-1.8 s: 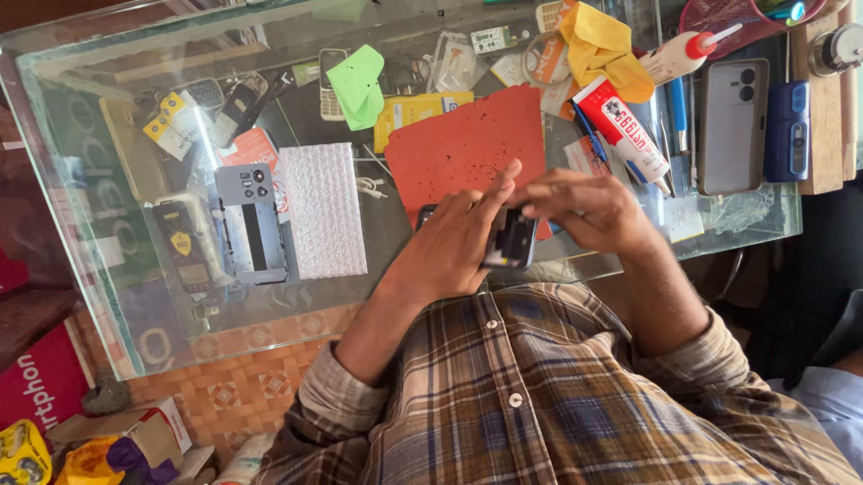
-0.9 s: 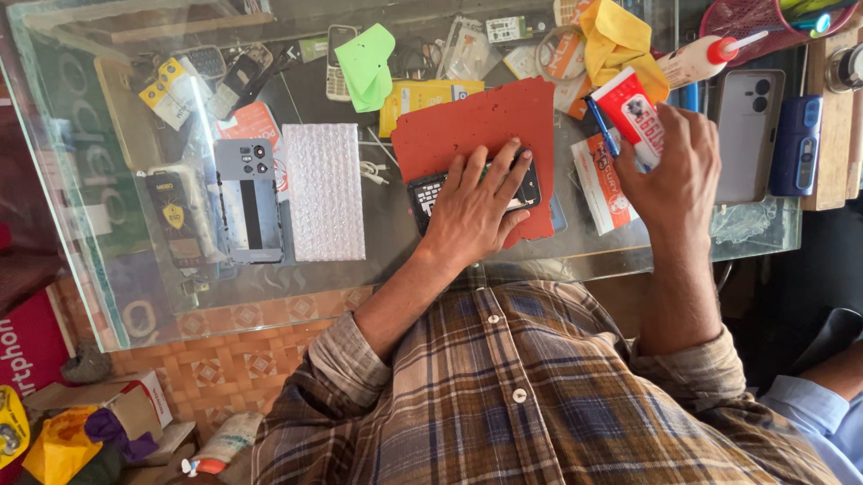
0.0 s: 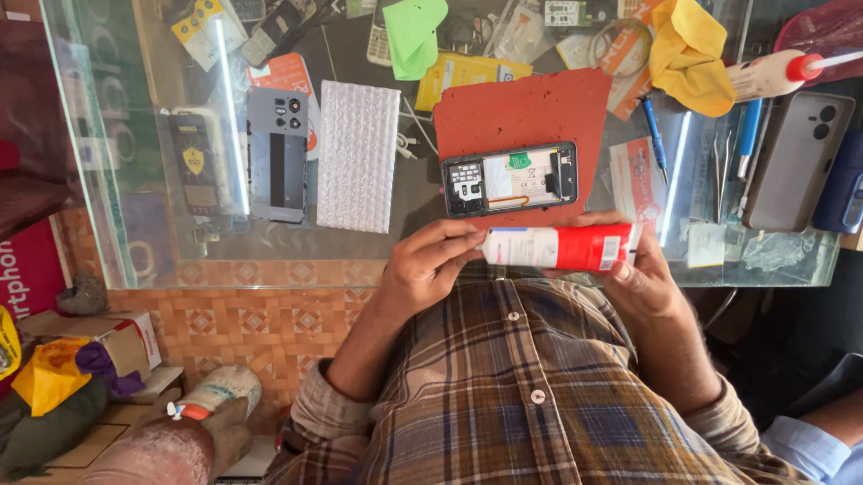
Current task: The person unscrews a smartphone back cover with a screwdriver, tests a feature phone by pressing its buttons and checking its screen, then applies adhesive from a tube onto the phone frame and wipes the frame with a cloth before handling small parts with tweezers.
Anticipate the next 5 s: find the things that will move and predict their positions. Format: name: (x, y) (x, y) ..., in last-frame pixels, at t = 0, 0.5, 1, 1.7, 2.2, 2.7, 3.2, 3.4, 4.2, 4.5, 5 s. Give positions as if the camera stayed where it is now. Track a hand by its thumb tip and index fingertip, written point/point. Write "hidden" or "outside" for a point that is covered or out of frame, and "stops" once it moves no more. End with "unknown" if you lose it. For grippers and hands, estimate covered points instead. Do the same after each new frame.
black opened smartphone frame: (510, 179) (510, 179) (518, 172) (535, 172) stops
red and white adhesive tube: (556, 248) (566, 256) (632, 146) (646, 166) stops
gray smartphone back cover: (278, 156) (278, 156) (278, 156) (278, 156) (278, 156) (272, 153) (250, 148) (251, 152) (553, 169) (563, 177) (557, 171)
blue electric screwdriver: (843, 182) (843, 182) (843, 182) (843, 182) (855, 193) outside (810, 250) (727, 254) (537, 262) stops
left hand: (475, 252)/(481, 234) (475, 252)/(490, 226) (474, 220)/(440, 139) (313, 173)/(294, 164) (239, 201)/(160, 193) (292, 190)/(230, 172) (266, 188)/(228, 179) (240, 185)/(223, 173) (486, 197)/(500, 156) (494, 201)/(508, 168) (489, 204)/(495, 171)
right hand: (616, 265)/(577, 219) (592, 270)/(576, 238) (608, 207)/(604, 175) (750, 193)/(740, 191) unknown

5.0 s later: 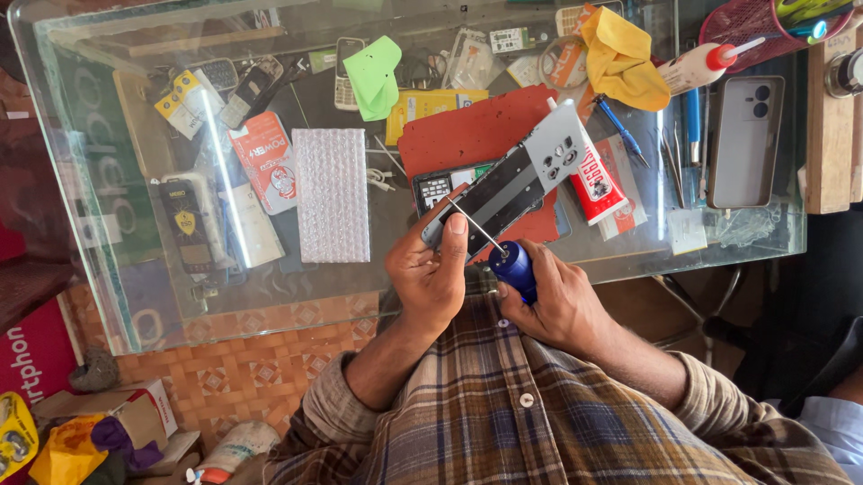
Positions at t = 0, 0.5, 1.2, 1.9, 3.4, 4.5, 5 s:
gray smartphone back cover: (507, 182) (496, 197) (493, 212) (481, 218) (496, 215) (508, 207) (501, 210)
blue electric screwdriver: (514, 269) (518, 265) (526, 264) (535, 257) (542, 250) (548, 242) (576, 223)
left hand: (459, 221)/(460, 190) (466, 221)/(460, 206) (459, 225)/(441, 234) (450, 236)/(427, 240) (447, 228)/(427, 234) (451, 225)/(432, 237) (441, 230)/(422, 242)
right hand: (504, 289)/(520, 242) (509, 282)/(524, 236) (513, 280)/(531, 235) (520, 272)/(541, 228) (524, 266)/(545, 222) (526, 257)/(548, 216) (544, 244)/(564, 215)

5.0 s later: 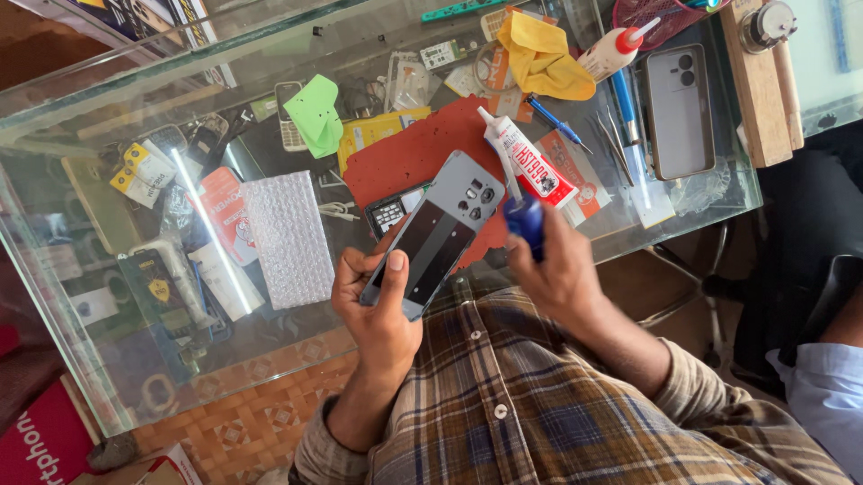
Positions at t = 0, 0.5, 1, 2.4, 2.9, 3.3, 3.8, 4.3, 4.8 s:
gray smartphone back cover: (434, 233) (436, 232) (432, 233) (348, 198) (307, 216) (302, 222) (308, 218) (306, 220) (291, 221)
blue electric screwdriver: (526, 224) (498, 251) (500, 245) (505, 273) (490, 294) (491, 291) (492, 292) stops
left hand: (397, 255)/(382, 271) (405, 256)/(387, 268) (407, 258)/(390, 269) (324, 202)/(362, 156) (251, 277)/(311, 169) (246, 283)/(310, 182) (253, 251)/(323, 174) (260, 238)/(331, 178) (243, 245)/(316, 180)
right hand: (506, 247)/(519, 215) (490, 264)/(502, 223) (491, 262)/(502, 219) (499, 292)/(498, 236) (490, 313)/(489, 266) (491, 314)/(491, 266) (491, 312)/(492, 264) (490, 315)/(488, 268) (491, 317)/(490, 271)

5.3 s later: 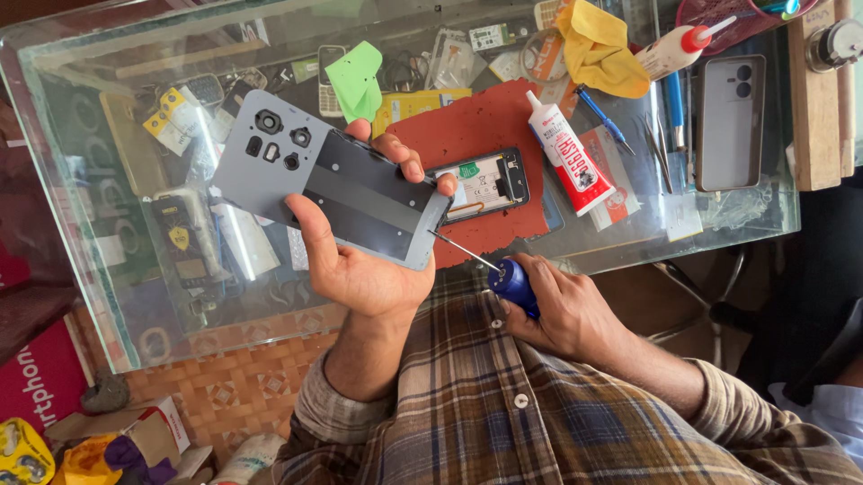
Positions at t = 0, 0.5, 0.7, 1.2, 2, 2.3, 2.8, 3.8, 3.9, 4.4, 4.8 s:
gray smartphone back cover: (332, 179) (334, 186) (342, 188) (341, 192) (344, 192) (343, 194) (342, 187) (377, 181) (391, 182) (419, 166) (488, 179)
blue electric screwdriver: (512, 286) (514, 282) (513, 282) (515, 281) (515, 280) (515, 280) (505, 299) (502, 290) (500, 290) (542, 258) (600, 221)
left hand: (286, 199)/(365, 143) (285, 204)/(365, 149) (291, 203)/(377, 151) (289, 201)/(374, 154) (293, 199)/(378, 155) (294, 200)/(379, 156) (291, 207)/(368, 145) (293, 255)/(404, 139) (307, 257)/(421, 145) (423, 192)/(439, 139) (480, 209)/(475, 160)
right hand: (509, 305)/(516, 257) (509, 301)/(520, 254) (510, 301)/(519, 254) (510, 299)/(522, 252) (510, 298)/(522, 253) (510, 297)/(522, 252) (503, 315)/(504, 266) (501, 310)/(503, 258) (500, 310)/(500, 258) (531, 277)/(543, 227) (565, 214)/(581, 178)

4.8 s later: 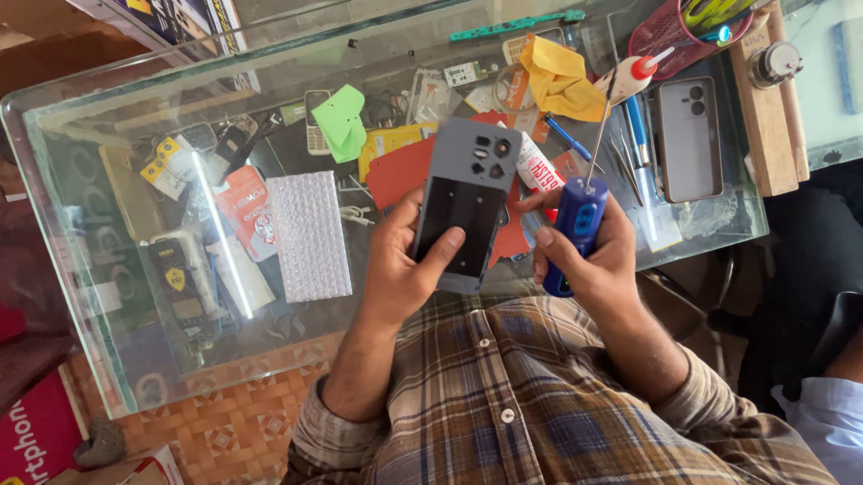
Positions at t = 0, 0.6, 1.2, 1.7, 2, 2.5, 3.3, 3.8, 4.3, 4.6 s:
gray smartphone back cover: (467, 203) (476, 183) (429, 164) (431, 169) (432, 174) (431, 189) (428, 205) (422, 216) stops
blue electric screwdriver: (574, 236) (562, 213) (511, 306) (509, 308) (512, 305) (515, 301) (520, 295) stops
left hand: (460, 232)/(453, 187) (442, 223)/(454, 228) (401, 218)/(423, 243) (406, 224)/(426, 254) (403, 229)/(423, 258) (402, 242)/(422, 272) (400, 255)/(417, 288) (395, 265)/(414, 300) (394, 272)/(413, 304) (394, 273)/(413, 305)
right hand: (541, 231)/(553, 197) (547, 205)/(547, 184) (506, 329)/(503, 276) (506, 327)/(505, 276) (506, 324)/(507, 273) (510, 321)/(511, 268) (514, 316)/(518, 262) stops

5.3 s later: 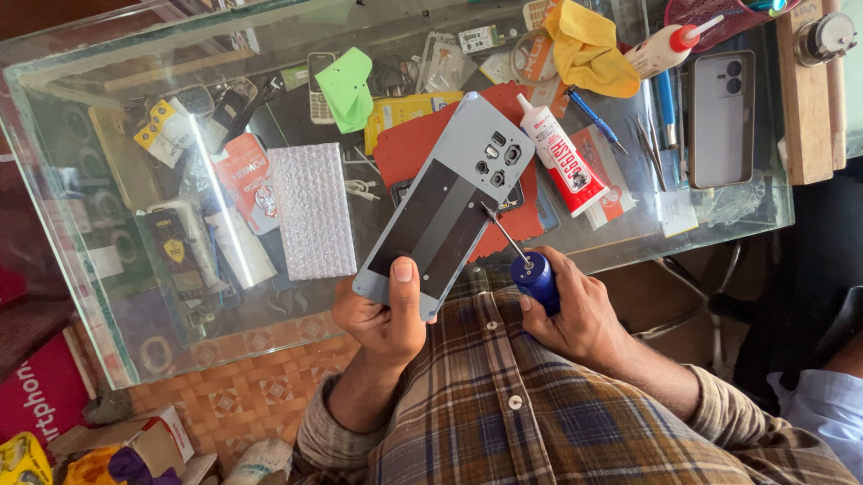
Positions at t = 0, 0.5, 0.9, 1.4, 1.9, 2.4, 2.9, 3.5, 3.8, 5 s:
gray smartphone back cover: (444, 206) (445, 204) (433, 207) (426, 211) (315, 211) (309, 220) stops
blue electric screwdriver: (535, 280) (536, 278) (546, 270) (532, 277) (558, 238) (484, 249) (453, 288) (456, 299) (453, 326) (463, 330)
metal tweezers: (651, 154) (651, 154) (651, 154) (651, 154) (651, 154) (651, 154) (645, 154) (519, 255) (522, 276) (543, 277)
left hand: (405, 261)/(422, 296) (406, 258)/(421, 288) (396, 262)/(412, 292) (388, 264)/(402, 295) (292, 233)/(266, 254) (508, 213)/(493, 187) (484, 228)/(488, 252) (488, 287)/(471, 298) (488, 311)/(471, 321) (497, 321)/(490, 335)
right hand: (526, 300)/(538, 249) (527, 298)/(540, 249) (533, 291)/(547, 242) (529, 288)/(542, 239) (548, 246)/(552, 206) (515, 263)/(515, 222) (637, 162)/(654, 159) (525, 263)/(514, 267) (531, 280)/(526, 297) (559, 277)/(552, 296)

